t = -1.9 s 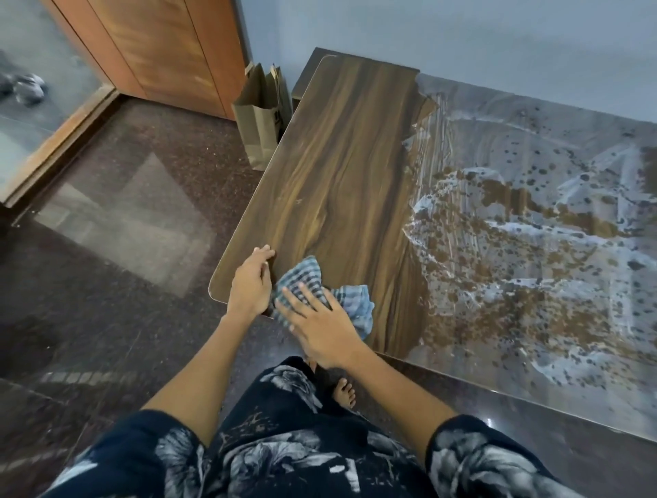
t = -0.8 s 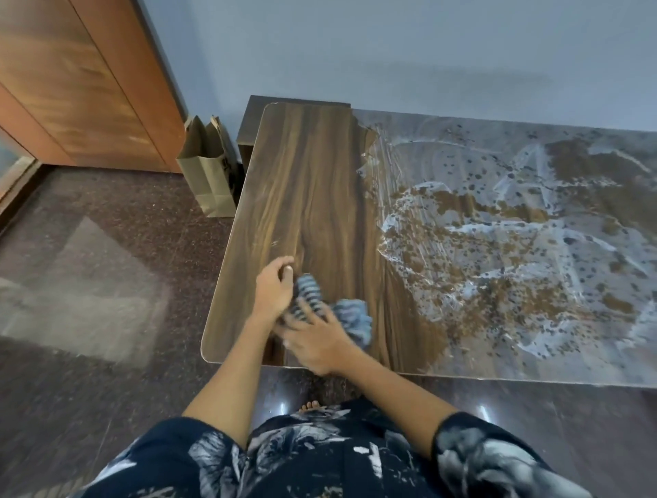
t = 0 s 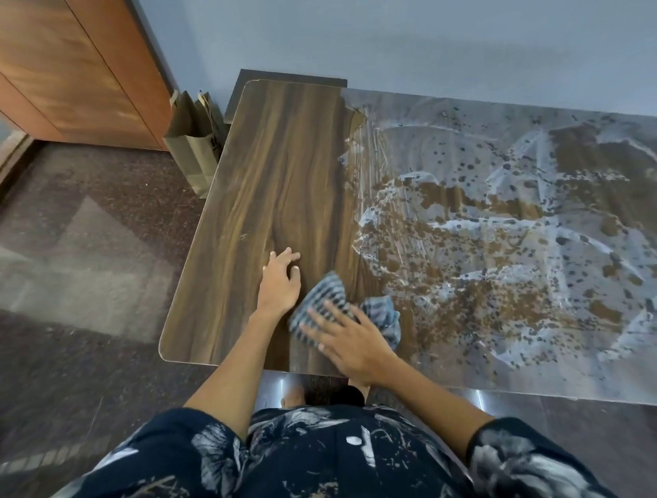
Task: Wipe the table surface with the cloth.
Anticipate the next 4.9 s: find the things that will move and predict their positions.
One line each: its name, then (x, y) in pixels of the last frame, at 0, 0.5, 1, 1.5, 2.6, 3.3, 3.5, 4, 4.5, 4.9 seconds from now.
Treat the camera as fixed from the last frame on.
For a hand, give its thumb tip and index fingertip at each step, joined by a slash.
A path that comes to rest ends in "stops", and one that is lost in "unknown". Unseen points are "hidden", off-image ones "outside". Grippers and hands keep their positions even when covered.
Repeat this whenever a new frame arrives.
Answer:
blue checkered cloth: (344, 313) (383, 279) (409, 251) (408, 263) (392, 234) (393, 215) (389, 182) (396, 188) (389, 186) (372, 159)
left hand: (293, 266)/(297, 253) (305, 271)/(307, 253) (329, 280)/(320, 254) (325, 281)/(322, 253) (329, 227)/(323, 206) (330, 202)/(325, 184) (331, 201)/(324, 181) (333, 194)/(325, 174) (338, 179)/(326, 162) (339, 180)/(325, 167)
right hand: (318, 340)/(302, 317) (354, 290)/(346, 264) (383, 251)/(376, 231) (391, 263)/(374, 246) (374, 246)/(359, 229) (377, 219)/(365, 205) (368, 176)/(365, 162) (376, 183)/(370, 171) (371, 189)/(362, 175) (352, 162)/(346, 146)

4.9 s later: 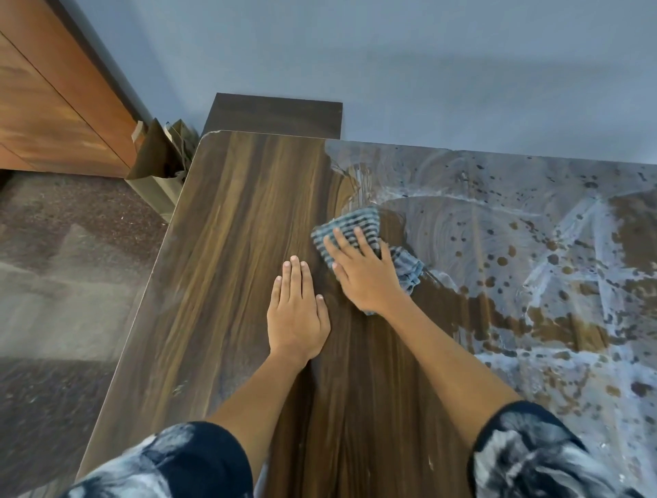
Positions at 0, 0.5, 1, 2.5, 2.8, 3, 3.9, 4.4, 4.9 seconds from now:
blue checkered cloth: (363, 255) (359, 233) (378, 207) (377, 171) (341, 173) (386, 188) (360, 178) (393, 196) (424, 211)
left hand: (316, 293)/(299, 266) (326, 291)/(315, 259) (326, 291)/(315, 261) (323, 284)/(302, 256) stops
right hand: (335, 262)/(328, 235) (339, 247)/(326, 222) (350, 207)/(347, 184) (349, 163)/(350, 144) (318, 177)/(313, 157) (364, 183)/(362, 161) (334, 173)/(334, 152) (364, 187)/(368, 166) (396, 200)/(402, 177)

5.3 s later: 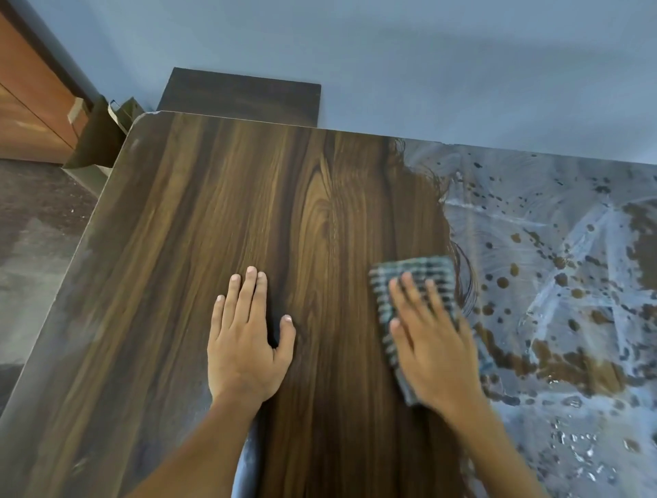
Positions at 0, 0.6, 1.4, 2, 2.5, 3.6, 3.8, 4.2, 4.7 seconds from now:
blue checkered cloth: (424, 323) (432, 368) (396, 453) outside outside outside outside outside outside
left hand: (283, 315)/(256, 276) (278, 312)/(258, 276) (288, 484)/(283, 421) outside/(267, 485) outside outside outside outside outside
right hand: (393, 317)/(396, 280) (404, 360)/(404, 317) (353, 472)/(348, 413) outside outside outside outside outside outside

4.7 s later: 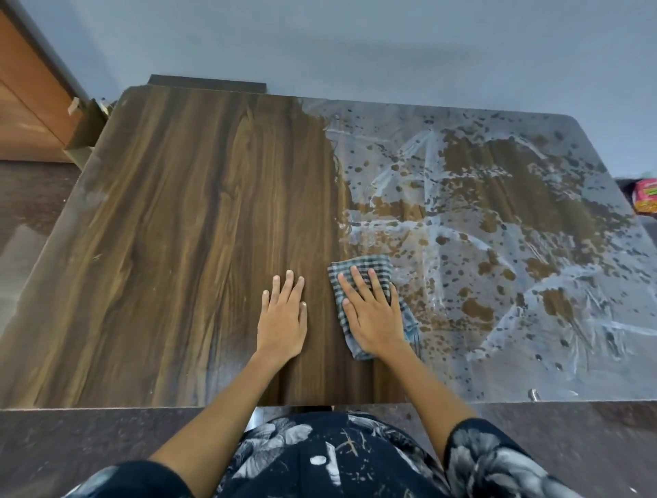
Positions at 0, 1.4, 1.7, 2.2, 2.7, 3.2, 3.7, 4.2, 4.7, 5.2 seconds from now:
blue checkered cloth: (370, 304) (366, 233) (351, 272) (342, 218) (354, 184) (365, 176) (358, 179) (350, 170) (335, 151) (326, 124)
left hand: (301, 298)/(297, 273) (295, 262)/(288, 238) (291, 249)/(284, 226) (295, 231)/(289, 209) (302, 197)/(295, 178) (299, 170)/(293, 153) (301, 155)/(293, 139) (302, 154)/(296, 137) (301, 151)/(291, 134) (302, 151)/(290, 135)
right hand: (348, 299)/(344, 272) (343, 226)/(346, 209) (329, 278)/(327, 251) (320, 220)/(322, 200) (332, 180)/(338, 164) (347, 171)/(352, 155) (344, 177)/(345, 162) (342, 172)/(337, 156) (322, 154)/(318, 139) (309, 124)/(308, 107)

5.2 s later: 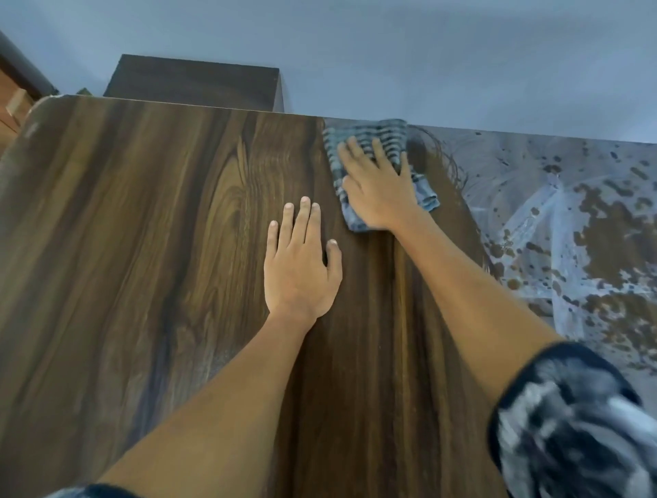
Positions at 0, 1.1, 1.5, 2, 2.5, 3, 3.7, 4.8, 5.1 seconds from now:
blue checkered cloth: (375, 174) (353, 148) (390, 172) (394, 202) (370, 197) (406, 170) (394, 285) (428, 386) outside
left hand: (330, 237)/(311, 201) (332, 237)/(312, 202) (332, 236)/(314, 202) (335, 236)/(323, 204) (333, 237)/(313, 200) (331, 237)/(313, 200) (328, 235)/(312, 199) (324, 245)/(319, 219) (330, 339)/(331, 306)
right hand: (345, 175)/(343, 141) (322, 144)/(321, 111) (368, 172)/(362, 139) (362, 213)/(360, 176) (349, 203)/(338, 173) (374, 163)/(373, 137) (364, 290)/(363, 250) (389, 387)/(392, 335) outside

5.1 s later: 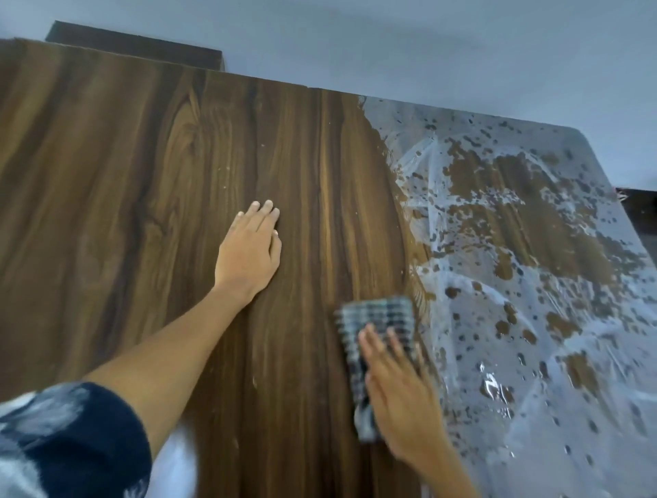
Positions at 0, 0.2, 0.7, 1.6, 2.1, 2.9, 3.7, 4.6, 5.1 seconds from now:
blue checkered cloth: (380, 361) (387, 315) (410, 375) (374, 479) (460, 422) (467, 480) (471, 397) (459, 272) (474, 303)
left hand: (272, 232)/(272, 211) (271, 290)/(269, 265) (256, 356)/(255, 322) (268, 404)/(256, 363) (346, 426)/(332, 381) (384, 456)/(369, 411) (406, 392)/(381, 337) (372, 270)/(361, 237) (369, 232)/(355, 204)
right hand: (369, 364)/(361, 333) (357, 314)/(362, 279) (385, 373)/(392, 328) outside/(340, 454) (435, 437)/(416, 372) outside/(425, 465) (466, 413)/(439, 386) (440, 270)/(442, 243) (462, 307)/(452, 275)

